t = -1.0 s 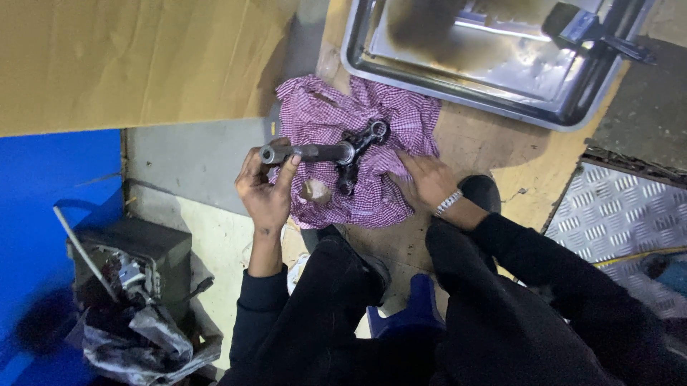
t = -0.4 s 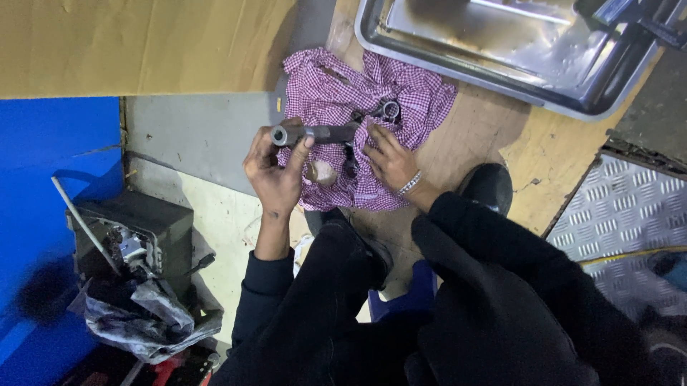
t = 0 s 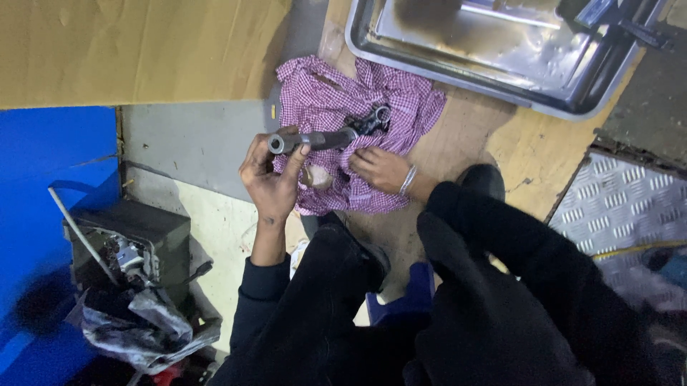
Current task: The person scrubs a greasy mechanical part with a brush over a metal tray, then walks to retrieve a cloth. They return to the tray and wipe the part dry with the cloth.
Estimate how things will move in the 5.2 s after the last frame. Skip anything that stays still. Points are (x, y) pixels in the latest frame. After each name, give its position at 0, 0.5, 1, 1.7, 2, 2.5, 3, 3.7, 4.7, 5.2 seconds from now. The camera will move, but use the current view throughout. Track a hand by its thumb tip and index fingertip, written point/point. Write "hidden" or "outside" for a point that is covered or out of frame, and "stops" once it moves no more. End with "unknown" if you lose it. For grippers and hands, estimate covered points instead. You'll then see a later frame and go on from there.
metal steering stem with black yoke: (337, 138) (343, 147) (314, 150) (411, 121) (398, 128) (394, 175) (411, 159) (405, 166) (411, 159) (393, 150)
purple checkered cloth: (360, 139) (346, 153) (346, 153) (355, 147) (397, 140) (352, 181) (321, 156) (314, 166) (320, 159) (315, 141)
left hand: (308, 143)/(294, 135) (334, 161)/(316, 154) (179, 125)/(169, 108) (317, 161)/(309, 153) (388, 155)/(401, 133) (331, 190)/(335, 192) (387, 167)/(386, 168) (383, 203)/(384, 164) (401, 182)/(400, 171) (310, 120)/(305, 118)
right hand: (359, 173)/(350, 165) (387, 150)/(390, 141) (389, 167)/(371, 143) (443, 152)/(468, 131) (436, 152)/(457, 127) (418, 199)/(434, 154) (414, 189)/(439, 143) (414, 195)/(429, 150) (414, 187)/(433, 149) (420, 175)/(448, 133)

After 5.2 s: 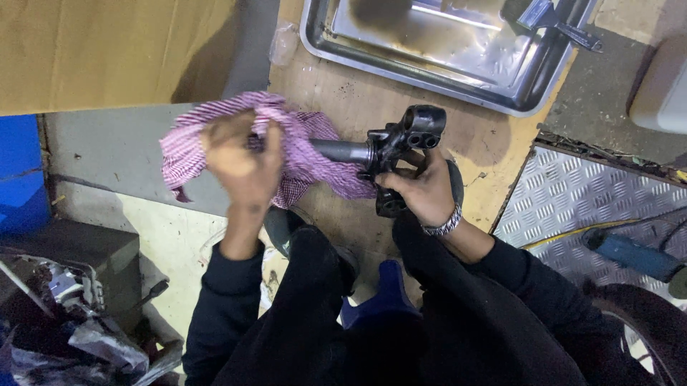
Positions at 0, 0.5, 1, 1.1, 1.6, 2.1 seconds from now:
metal steering stem with black yoke: (354, 152) (350, 139) (353, 132) (357, 133) (393, 123) outside
purple checkered cloth: (274, 145) (215, 151) (264, 161) (270, 161) (295, 134) (295, 134)
left hand: (267, 124)/(260, 122) (154, 170)/(133, 153) (240, 146)/(236, 136) (255, 145)/(252, 138) (392, 114)/(376, 104) outside
right hand: (382, 177)/(407, 134) (389, 175)/(415, 135) (403, 173)/(432, 133) (407, 175)/(437, 139) (426, 168)/(452, 130) (560, 33)/(622, 10)

